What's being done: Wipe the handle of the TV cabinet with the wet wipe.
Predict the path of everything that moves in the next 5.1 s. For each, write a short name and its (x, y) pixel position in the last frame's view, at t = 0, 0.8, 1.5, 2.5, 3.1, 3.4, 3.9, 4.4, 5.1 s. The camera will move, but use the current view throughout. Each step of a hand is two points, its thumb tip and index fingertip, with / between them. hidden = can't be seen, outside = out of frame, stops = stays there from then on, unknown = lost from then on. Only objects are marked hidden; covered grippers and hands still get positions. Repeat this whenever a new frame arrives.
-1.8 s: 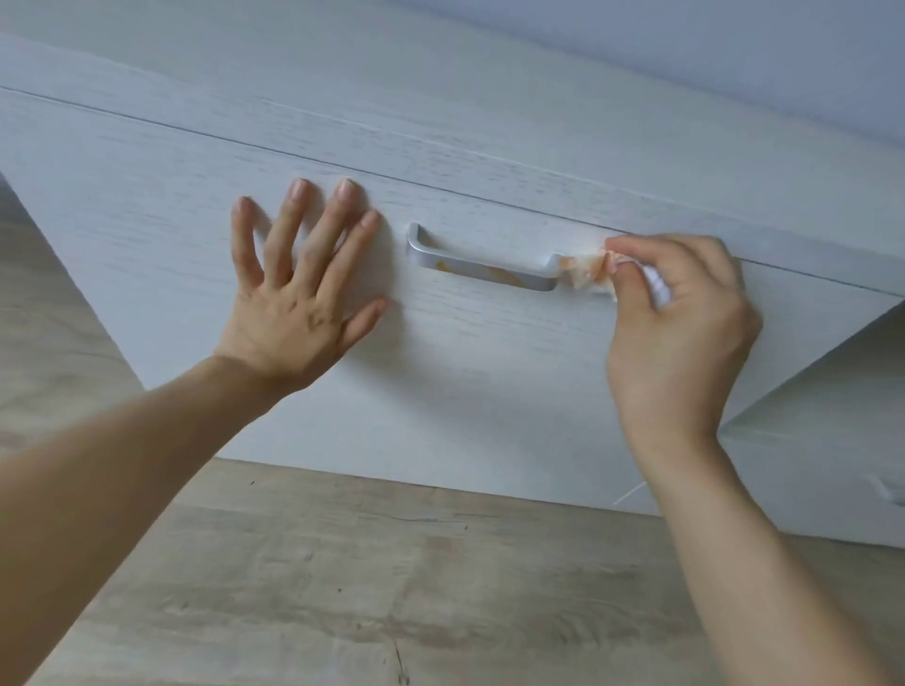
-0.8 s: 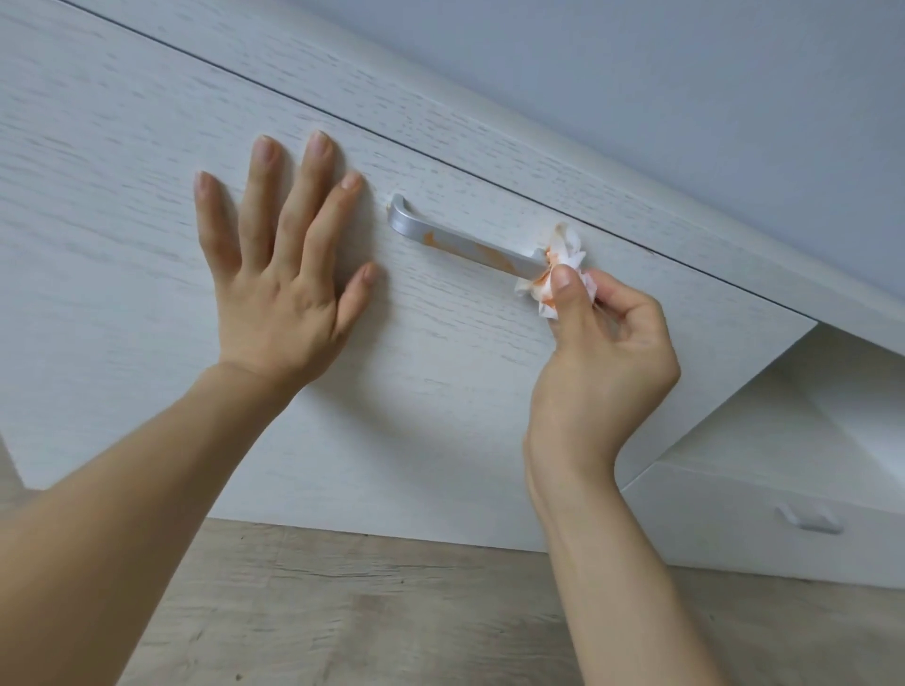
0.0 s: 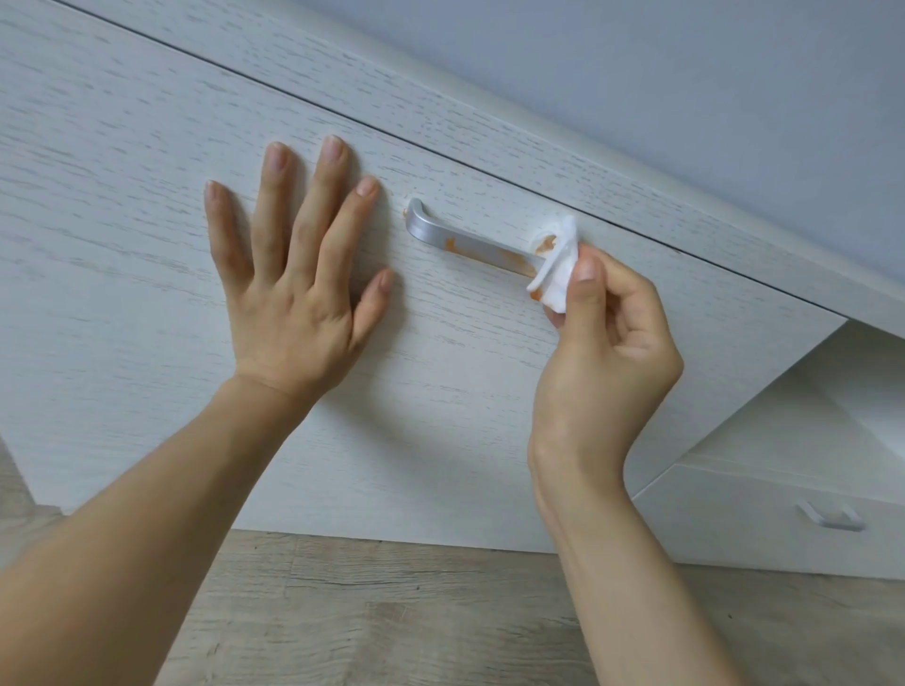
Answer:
white wet wipe: (557, 263) (573, 278) (571, 285) (534, 283) (532, 279) (554, 287) (495, 268) (457, 255) (459, 245)
right hand: (590, 265)/(572, 253) (593, 269)/(587, 245) (589, 271)/(593, 255) (542, 265)/(552, 242) (526, 263)/(539, 236) (553, 267)/(564, 244) (498, 251)/(506, 221) (462, 244)/(467, 225) (469, 230)/(473, 212)

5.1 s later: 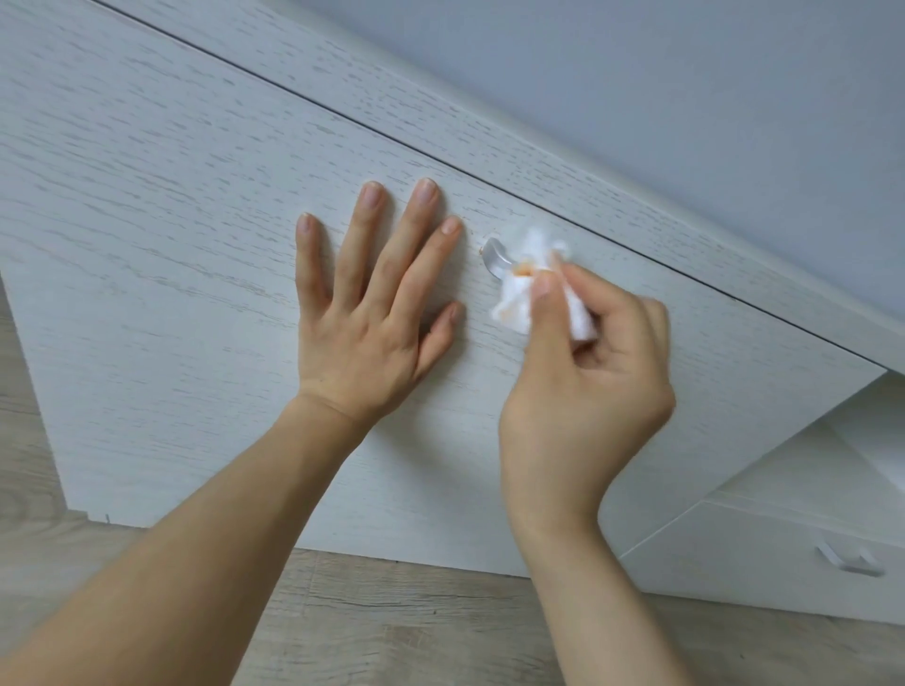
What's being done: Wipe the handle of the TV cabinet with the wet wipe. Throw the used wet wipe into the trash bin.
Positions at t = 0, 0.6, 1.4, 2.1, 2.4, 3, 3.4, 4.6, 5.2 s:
white wet wipe: (539, 287) (518, 299) (557, 300) (527, 292) (600, 321) (615, 327) (590, 335) hidden hidden
right hand: (551, 274)/(556, 257) (524, 280)/(527, 261) (549, 274)/(549, 268) (529, 273)/(529, 261) (602, 296)/(614, 279) (643, 321)/(637, 288) (599, 322)/(608, 280) unknown

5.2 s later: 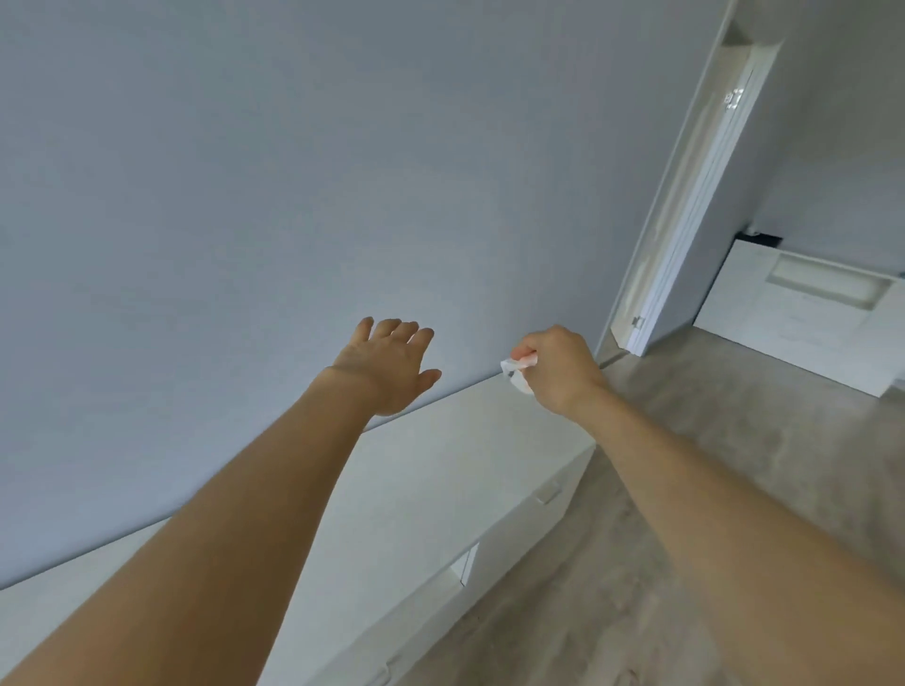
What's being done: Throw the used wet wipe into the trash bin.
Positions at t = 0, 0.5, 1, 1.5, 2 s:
white wet wipe: (518, 373) (668, 287) (713, 264) (619, 280) (584, 334)
left hand: (438, 364)/(429, 322) (598, 284)/(591, 259) (663, 268)/(653, 250) (602, 293)/(590, 282) (576, 346)/(563, 343)
right hand: (529, 360)/(515, 350) (683, 277)/(663, 273) (720, 256)/(708, 254) (620, 276)/(615, 274) (585, 328)/(578, 330)

